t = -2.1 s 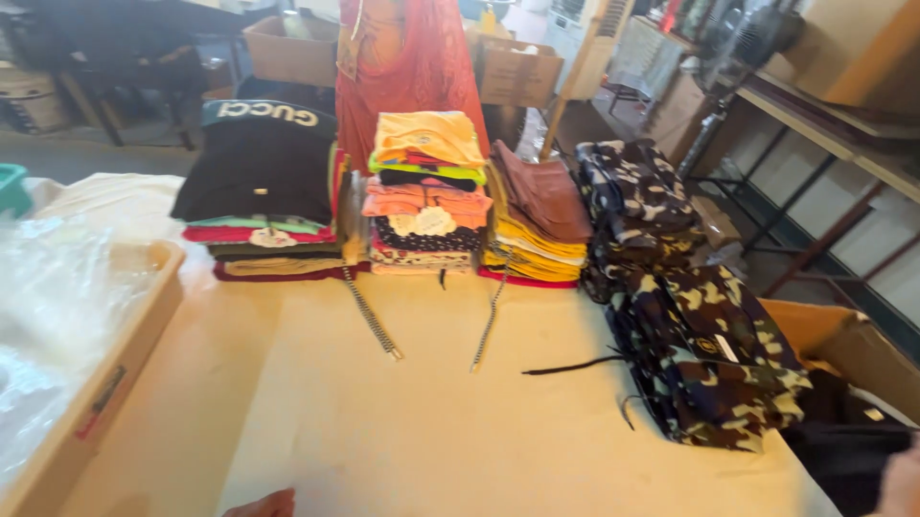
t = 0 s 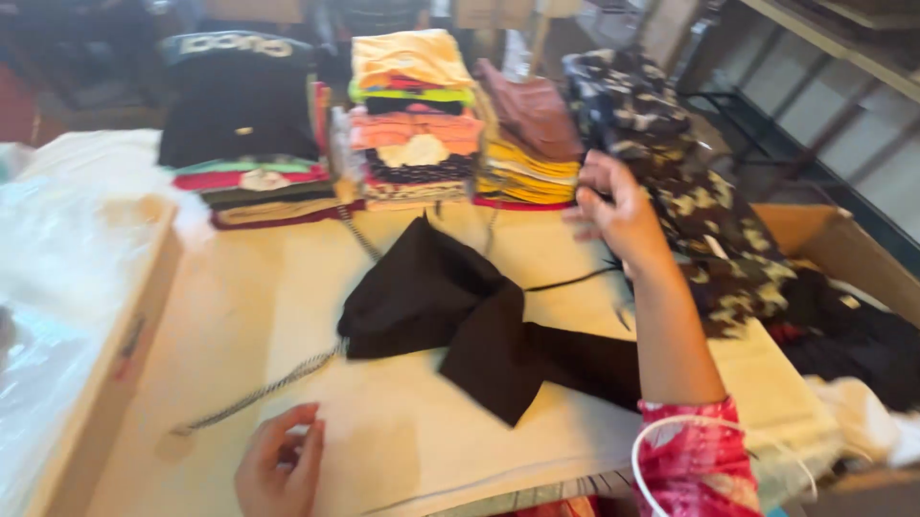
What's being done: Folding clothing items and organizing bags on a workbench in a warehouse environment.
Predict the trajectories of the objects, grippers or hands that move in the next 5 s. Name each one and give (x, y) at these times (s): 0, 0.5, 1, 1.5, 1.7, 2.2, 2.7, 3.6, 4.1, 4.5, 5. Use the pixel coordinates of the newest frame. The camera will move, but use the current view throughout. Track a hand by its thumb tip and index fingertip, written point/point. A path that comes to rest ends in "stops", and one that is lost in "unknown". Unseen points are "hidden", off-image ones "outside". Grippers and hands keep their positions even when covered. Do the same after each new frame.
black drawstring pants: (467, 319) (463, 315) (443, 314) (413, 320) (417, 324) (374, 341) (374, 343) (374, 332) (383, 307) (374, 322) (365, 320)
left hand: (313, 420)/(303, 406) (388, 331)/(339, 291) (333, 313)/(339, 297) (266, 284)/(216, 263) (277, 304)/(219, 292) (210, 355)/(184, 302) (235, 349)/(200, 305) (224, 342)/(194, 308) (209, 333)/(168, 295) (209, 335)/(164, 309) (213, 337)/(170, 312)
right hand: (583, 193)/(593, 158) (509, 317)/(508, 285) (508, 364)/(493, 331) (571, 263)/(574, 255) (560, 275)/(567, 273) (532, 299)/(540, 278) (521, 271)/(522, 268) (556, 382)/(526, 332) (561, 254)/(566, 241) (538, 265)/(549, 235) (528, 269)/(549, 258)

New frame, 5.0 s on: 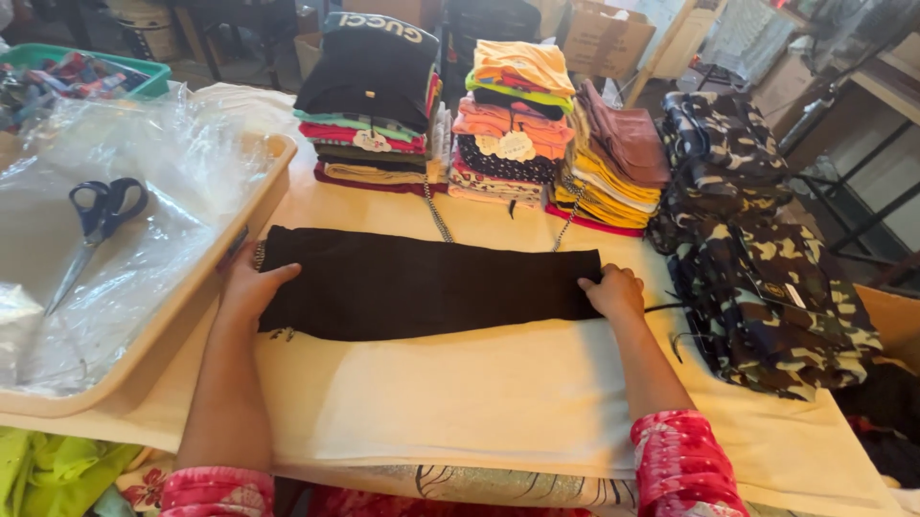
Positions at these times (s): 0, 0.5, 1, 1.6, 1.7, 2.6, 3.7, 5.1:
black drawstring pants: (424, 284) (443, 284) (488, 306) (491, 305) (494, 304) (450, 301) (504, 293) (494, 307)
left hand: (294, 267)/(264, 240) (305, 269)/(282, 222) (343, 290)/(316, 241) (342, 294)/(324, 242) (344, 293)/(325, 245) (345, 286)/(331, 247) (345, 287)/(332, 247) (401, 281)/(394, 276)
right hand: (581, 278)/(604, 272) (620, 262)/(615, 260) (689, 265)/(679, 273) (664, 281)/(677, 283) (669, 274)/(675, 275) (572, 273)/(571, 264) (616, 273)/(616, 267) (517, 308)/(526, 276)

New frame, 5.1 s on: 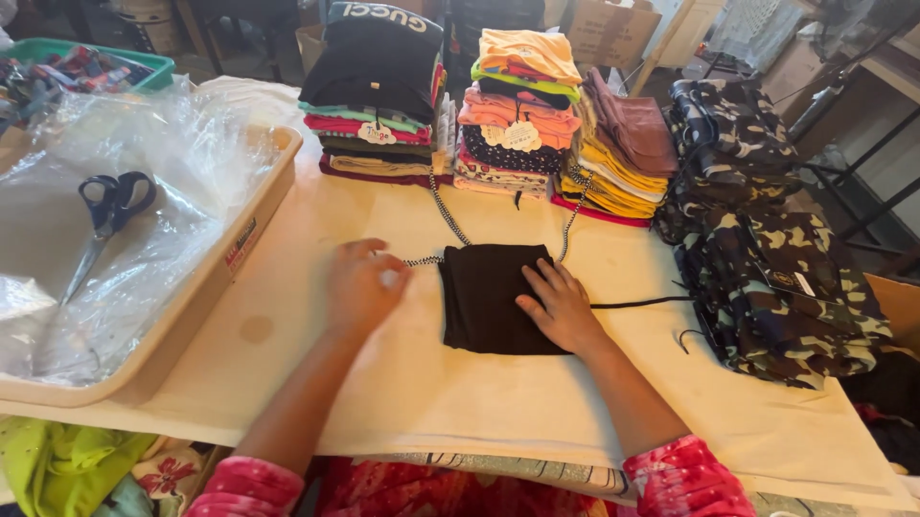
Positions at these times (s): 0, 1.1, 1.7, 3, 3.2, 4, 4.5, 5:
black drawstring pants: (497, 299) (504, 297) (507, 298) (519, 283) (517, 285) (534, 278) (667, 210) (725, 41)
left hand: (405, 274)/(398, 269) (475, 276)/(455, 269) (470, 287)/(431, 274) (487, 285)/(467, 265) (493, 292)/(455, 262) (545, 352)/(517, 269) (536, 361)/(535, 333) (534, 379)/(538, 363)
right hand: (521, 300)/(529, 268) (531, 293)/(545, 262) (546, 289)/(570, 289) (490, 335)/(493, 279) (488, 320)/(493, 281) (532, 284)/(525, 269) (699, 213)/(689, 205) (679, 59)/(704, 50)

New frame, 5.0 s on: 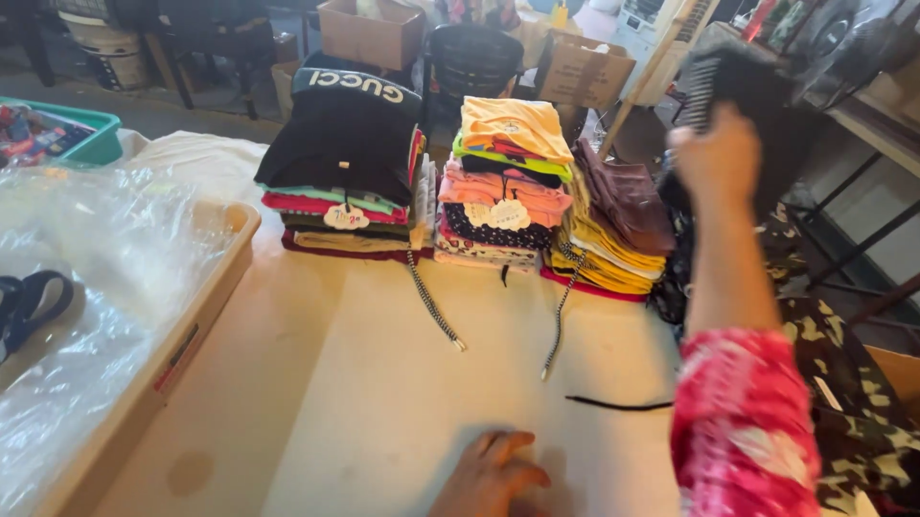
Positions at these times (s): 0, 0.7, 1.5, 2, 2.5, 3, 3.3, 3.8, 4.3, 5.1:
black drawstring pants: (736, 126) (624, 190) (619, 192) (626, 184) (618, 187) (621, 187) (604, 188) (614, 188) stops
left hand: (535, 504)/(538, 482) (528, 495)/(530, 496) (527, 495)/(529, 498) (527, 496)/(529, 500) (527, 497)/(529, 501) (523, 496)/(527, 496) outside/(522, 491) (517, 507)/(527, 475) (509, 504)/(512, 474) (506, 497)/(507, 471)
right hand: (682, 137)/(708, 128) (640, 157)/(661, 159) (663, 186)/(669, 193) (655, 189)/(684, 187) (637, 180)/(667, 179) (571, 157)/(591, 155) (626, 174)/(632, 167) outside outside outside

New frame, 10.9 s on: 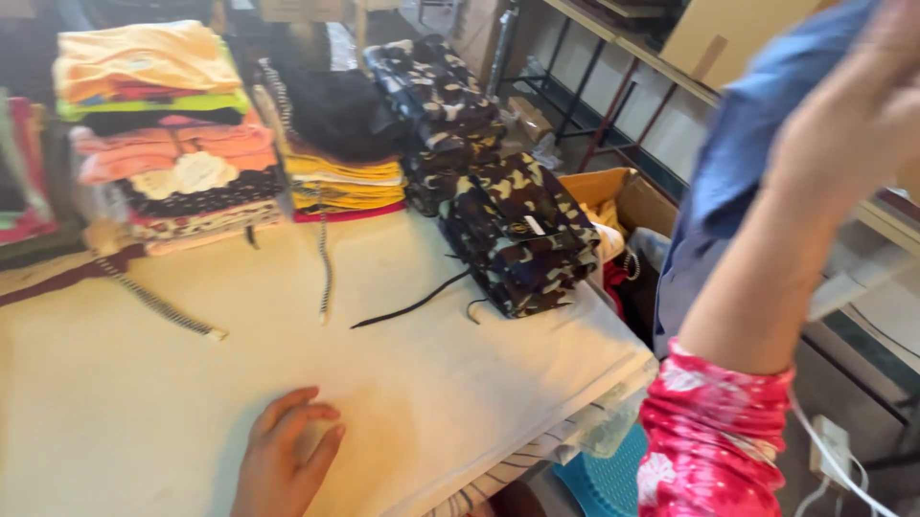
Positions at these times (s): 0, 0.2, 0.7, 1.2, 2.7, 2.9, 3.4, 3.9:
blue-grey cargo pants: (740, 180) (487, 212) (333, 430) (326, 434) (134, 494) (153, 494) (184, 472) (205, 451)
left hand: (338, 435)/(329, 416) (258, 408)/(263, 393) (13, 436)/outside (174, 488)/(160, 421) outside outside outside outside
right hand: (850, 9)/outside (382, 210)/(395, 62) (329, 267)/(333, 233) (378, 324)/(392, 301) (421, 408)/(419, 370) (433, 485)/(414, 446) (485, 423)/(470, 420) (460, 365)/(476, 356)

